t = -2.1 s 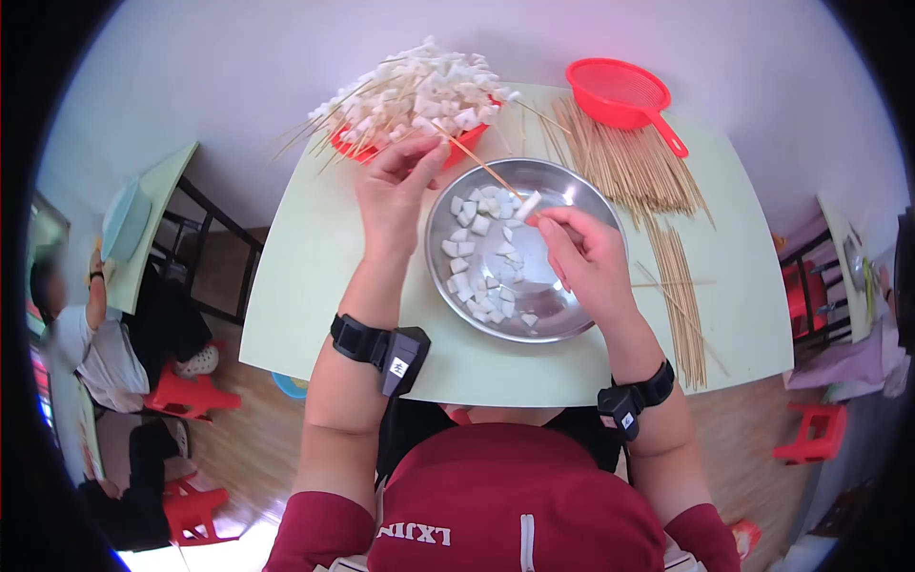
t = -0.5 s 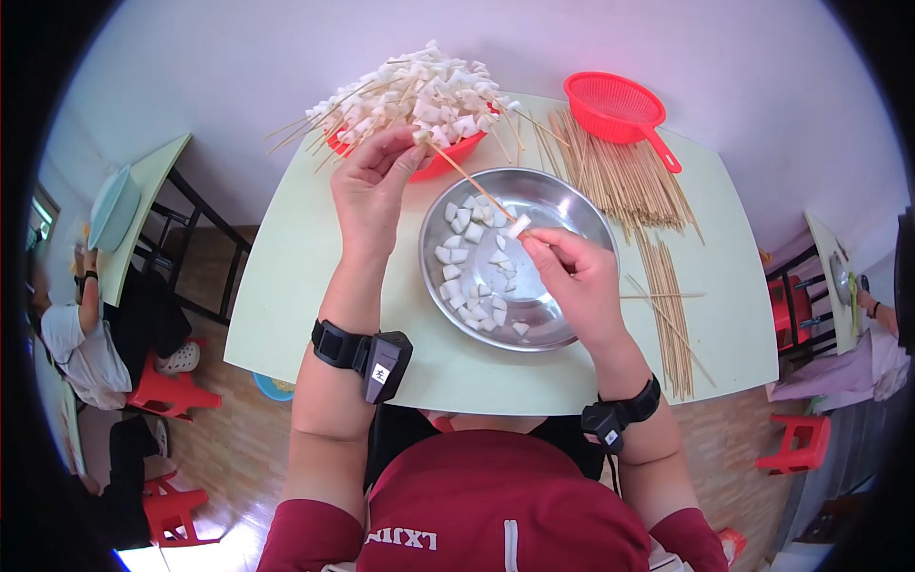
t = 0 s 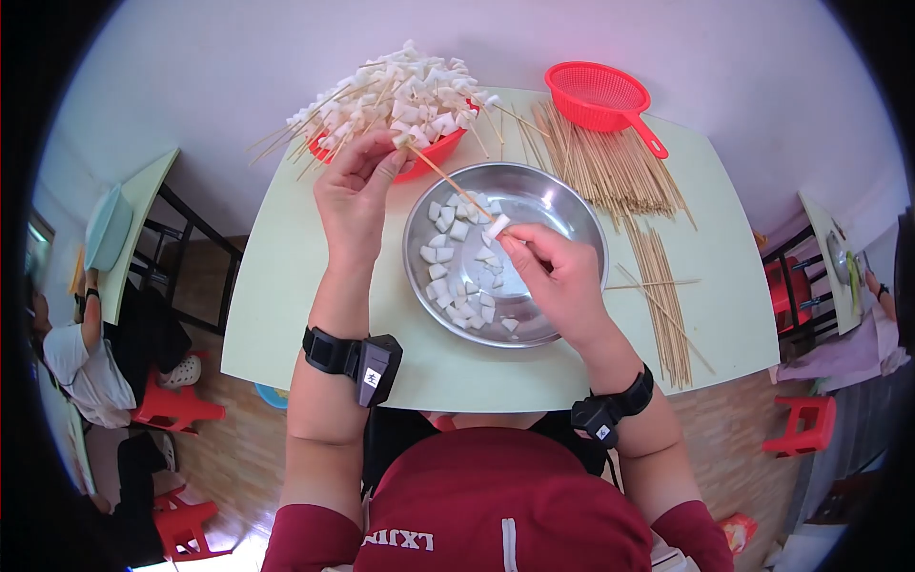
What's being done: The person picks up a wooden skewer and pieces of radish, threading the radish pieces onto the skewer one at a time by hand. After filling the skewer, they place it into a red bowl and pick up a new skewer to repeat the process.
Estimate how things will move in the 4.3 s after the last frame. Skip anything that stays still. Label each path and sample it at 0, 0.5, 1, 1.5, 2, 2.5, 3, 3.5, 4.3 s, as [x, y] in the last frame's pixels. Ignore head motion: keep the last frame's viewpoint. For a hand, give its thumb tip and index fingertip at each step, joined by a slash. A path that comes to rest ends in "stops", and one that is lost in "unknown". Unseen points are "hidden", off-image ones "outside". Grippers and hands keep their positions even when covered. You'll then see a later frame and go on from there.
wooden skewer: [465, 196] [466, 198] [472, 203] [479, 202] [501, 196] [503, 198] [523, 192] [557, 174] [530, 184]
white radish piece: [495, 227] [493, 229] [497, 230] [501, 226] [516, 216] [515, 215] [533, 200] [565, 188] [541, 198]
small yellowish radish piece: [403, 140] [411, 142] [423, 147] [443, 156] [491, 184] [498, 190] [517, 184] [555, 170] [527, 180]
left hand: [400, 154]/[393, 132] [407, 158]/[401, 135] [419, 162]/[411, 138] [435, 170]/[434, 151] [486, 199]/[488, 177] [491, 207]/[490, 184] [486, 201]/[486, 182] [456, 236]/[470, 222] [453, 228]/[459, 210]
right hand: [512, 237]/[498, 237] [508, 243]/[495, 239] [512, 241]/[495, 249] [509, 247]/[493, 262] [518, 235]/[507, 251] [517, 229]/[500, 252] [540, 214]/[520, 239] [570, 204]/[544, 223] [552, 212]/[528, 231]

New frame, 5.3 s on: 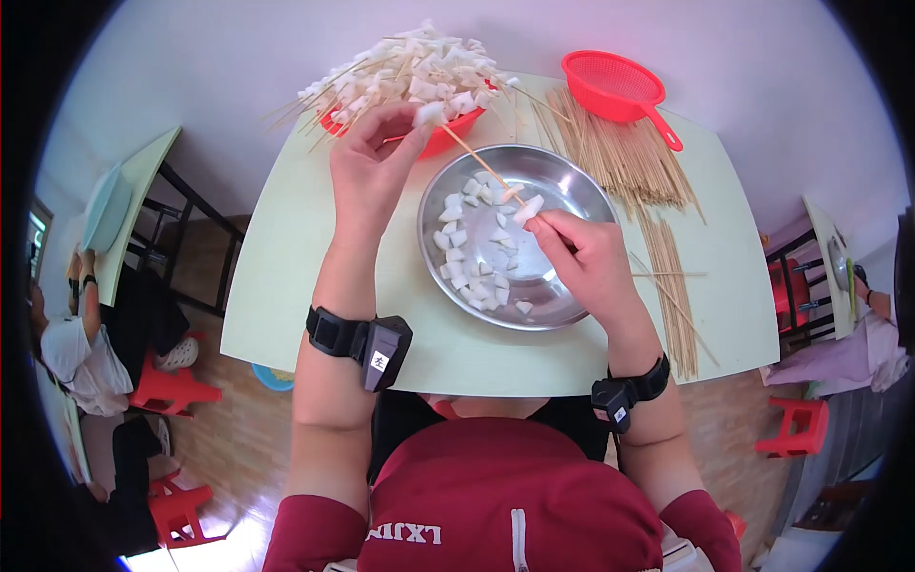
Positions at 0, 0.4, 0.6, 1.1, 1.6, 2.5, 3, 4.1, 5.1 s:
wooden skewer: [495, 174] [504, 182] [492, 183] [493, 183] [492, 185] [512, 173] [521, 171] [555, 157] [487, 184]
white radish piece: [528, 209] [536, 211] [521, 216] [519, 216] [516, 218] [531, 208] [537, 201] [566, 184] [517, 219]
small yellowish radish piece: [512, 192] [516, 196] [505, 198] [504, 198] [503, 199] [521, 184] [527, 180] [557, 164] [501, 201]
white radish piece: [430, 114] [439, 124] [437, 121] [440, 119] [440, 115] [495, 142] [512, 156] [548, 139] [481, 182]
left hand: [427, 132]/[417, 112] [436, 140]/[431, 117] [434, 138]/[427, 116] [438, 136]/[431, 115] [437, 131]/[428, 111] [492, 160]/[485, 139] [509, 176]/[503, 151] [454, 216]/[470, 202] [422, 126]/[415, 108]
right hand: [538, 227]/[536, 233] [543, 231]/[531, 253] [531, 229]/[520, 237] [525, 237]/[520, 232] [530, 233]/[515, 240] [537, 221]/[521, 223] [548, 213]/[525, 229] [571, 199]/[545, 214] [526, 236]/[511, 256]

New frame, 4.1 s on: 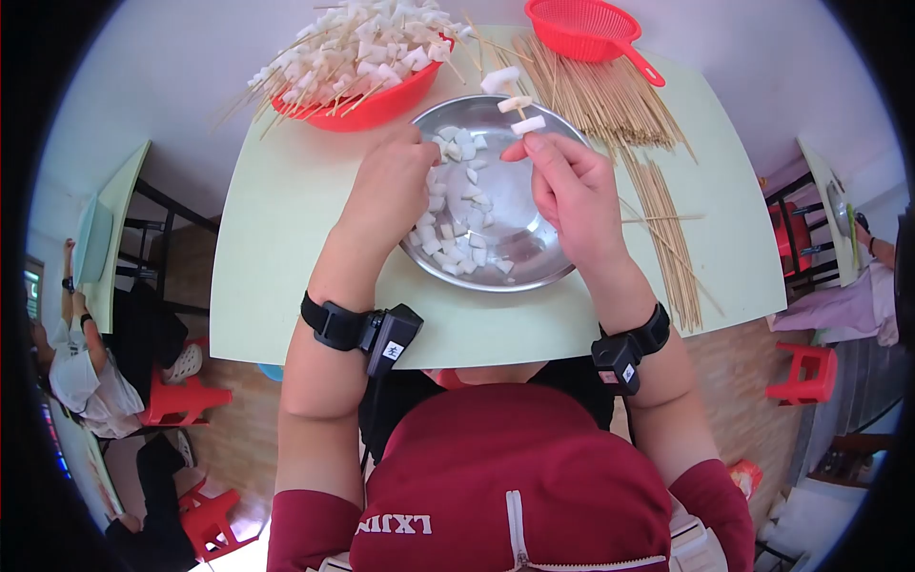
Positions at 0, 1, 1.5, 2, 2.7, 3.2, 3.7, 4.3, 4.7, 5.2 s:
wooden skewer: [512, 97] [438, 137] [437, 141] [438, 139] [442, 138] [467, 151] [457, 129] [462, 121] [496, 94] [532, 77]
white radish piece: [528, 126] [477, 171] [472, 178] [476, 173] [475, 176] [480, 168] [486, 159] [492, 154] [524, 127] [552, 113]
small yellowish radish piece: [515, 104] [456, 154] [453, 157] [454, 156] [459, 153] [462, 148] [465, 143] [473, 135] [504, 110] [537, 93]
white radish piece: [500, 79] [431, 136] [430, 138] [429, 137] [436, 135] [441, 128] [446, 119] [452, 113] [488, 85] [524, 66]
white radish piece: hidden [366, 74] [366, 74] [366, 71] [378, 69] [421, 129] [419, 79] [442, 87] [479, 61] [522, 43]
left hand: [416, 178]/[432, 161] [360, 88]/[353, 71] [360, 86]/[353, 69] [359, 91]/[351, 72] [373, 90]/[366, 70] [394, 103]/[383, 78] [414, 99]/[401, 77] [435, 111]/[424, 87] [434, 114]/[434, 97] [448, 165]/[466, 141]
right hand: [535, 142]/[508, 162] [487, 188]/[476, 212] [485, 190]/[475, 213] [487, 190]/[470, 208] [482, 189]/[472, 193] [488, 179]/[464, 197] [504, 174]/[474, 201] [505, 166]/[475, 192] [537, 143]/[505, 163] [559, 129]/[529, 145]

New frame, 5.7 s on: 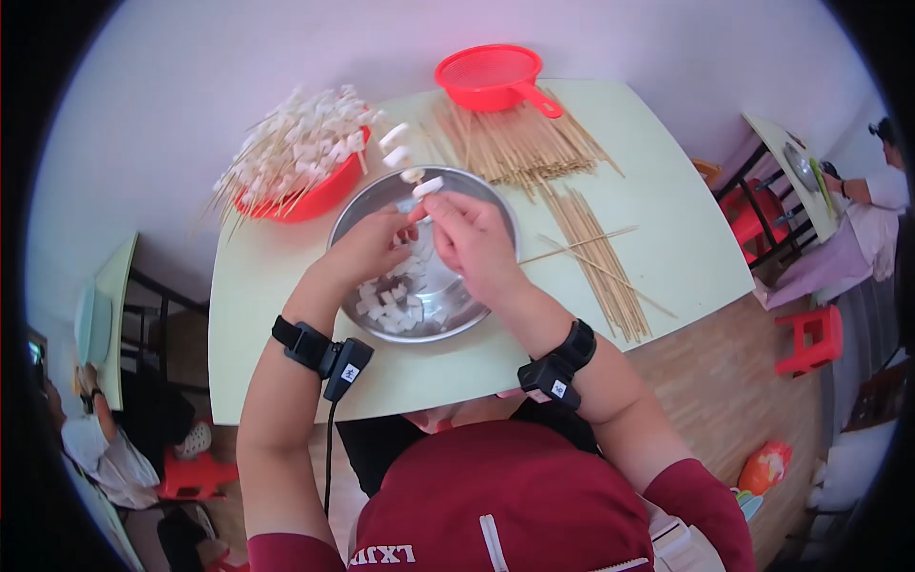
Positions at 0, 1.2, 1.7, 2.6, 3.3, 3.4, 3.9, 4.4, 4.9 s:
wooden skewer: [405, 162] [380, 188] [356, 217] [352, 224] [354, 225] [352, 226] [357, 222] [350, 227] [351, 227]
white radish piece: [427, 187] [406, 207] [387, 236] [382, 244] stops
small yellowish radish piece: [413, 174] [389, 199] [368, 227] [364, 235] [366, 234] [365, 235] [371, 227] [363, 236] [363, 238]
white radish piece: [397, 156] [371, 185] [350, 216] [347, 222] [347, 222] [345, 224] [351, 217] [344, 225] [346, 225]
white radish piece: [393, 136] [363, 166] [336, 199] [333, 206] stops
small white radish piece: hidden [365, 219] [300, 177] stops
left hand: [406, 254]/[412, 238] [369, 225]/[366, 215] [294, 187]/[294, 176] [292, 190]/[289, 180] [291, 194]/[285, 186] [287, 194]/[281, 184] [288, 199]/[280, 186] [288, 201]/[282, 188] [294, 201]/[289, 189]
right hand: [434, 198]/[417, 221] [415, 217]/[401, 240] [393, 247]/[388, 267] [390, 251]/[383, 266] [389, 261]/[387, 261] [386, 259]/[382, 263] [392, 256]/[389, 249] [387, 255]/[383, 263] [388, 252]/[381, 263]

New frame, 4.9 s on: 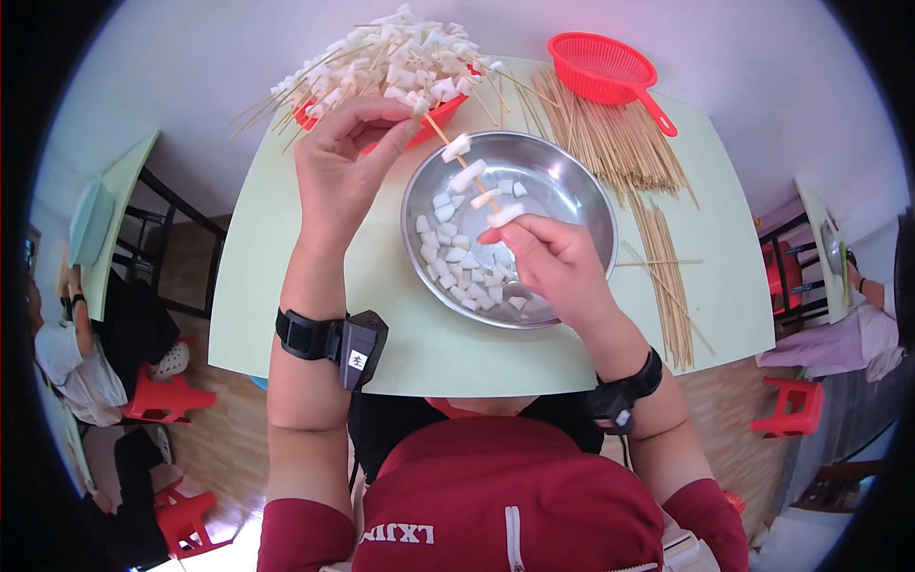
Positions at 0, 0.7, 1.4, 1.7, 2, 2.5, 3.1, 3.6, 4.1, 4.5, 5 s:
wooden skewer: [473, 180] [481, 170] [545, 153] [569, 148] [556, 145] [535, 133] [474, 179] stops
white radish piece: [506, 214] [507, 209] [593, 154] [576, 160] [568, 163] [554, 167] [510, 211] stops
small yellowish radish piece: [486, 197] [492, 191] [528, 166] [543, 156] [557, 147] [539, 149] [488, 197] stops
white radish piece: [467, 176] [476, 164] hidden hidden hidden [529, 124] [467, 178] stops
white radish piece: [456, 147] [463, 138] hidden hidden hidden [524, 100] [454, 151] stops
small white radish piece: [419, 106] [441, 115] hidden hidden hidden hidden [429, 132] [433, 130] [437, 132] stops
white radish piece: hidden hidden hidden [492, 239] [491, 237] [465, 163] [399, 99] [406, 101] [412, 106] [417, 108] [426, 111]
left hand: [407, 127]/[404, 109] [433, 139]/[426, 125] [496, 234]/[507, 212] [483, 240]/[496, 224] [483, 245]/[494, 229] [470, 176]/[469, 156] [392, 113]/[384, 98] [401, 117]/[393, 101] [408, 123]/[400, 101] [410, 127]/[401, 105] [416, 129]/[411, 110]
right hand: [519, 224]/[494, 232] [520, 224]/[490, 236] [598, 166]/[572, 178] [578, 173]/[550, 181] [569, 178]/[544, 189] [555, 181]/[533, 195] [512, 233]/[497, 239] [514, 233]/[502, 235] [511, 234]/[495, 237] [518, 233]/[494, 241] [511, 232]/[486, 245]

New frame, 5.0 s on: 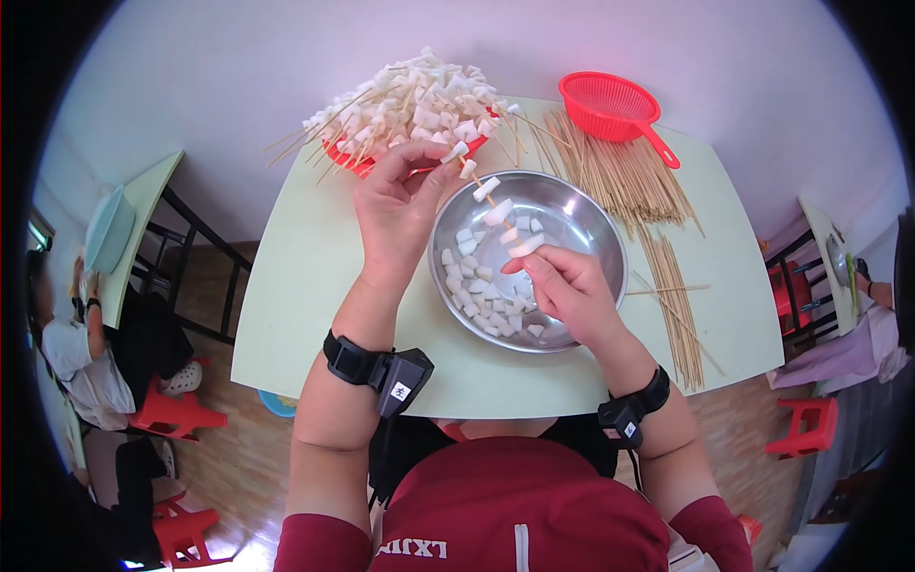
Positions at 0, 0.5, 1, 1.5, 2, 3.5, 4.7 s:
wooden skewer: [500, 214] [501, 213] [556, 177] [565, 173] [555, 176] [501, 215] [507, 212]
white radish piece: [526, 246] [526, 244] [573, 208] [579, 199] [569, 202] [531, 244] [531, 240]
small yellowish radish piece: [509, 235] [511, 233] [559, 194] [567, 186] [557, 190] [515, 231] [519, 227]
white radish piece: [497, 212] [500, 210] [553, 172] [562, 165] [552, 168] [496, 213] [504, 206]
white radish piece: [486, 189] [483, 190] [546, 152] [558, 147] [547, 155] [484, 187] [482, 190]
small white radish piece: [467, 169] [468, 165] [535, 129] [548, 127] hidden [461, 169] [464, 165]
white radish piece: [455, 152] [458, 152] [526, 118] [543, 117] hidden [451, 155] [452, 152]
left hand: [446, 168]/[442, 150] [454, 171]/[447, 152] [466, 177]/[468, 163] [522, 310]/[532, 294] [507, 309]/[523, 296] [431, 158]/[414, 136] [429, 162]/[418, 156]
right hand: [530, 261]/[508, 274] [536, 257]/[509, 275] [580, 224]/[553, 234] [577, 224]/[557, 222] [569, 224]/[547, 225] [536, 257]/[519, 269] [541, 252]/[520, 269]

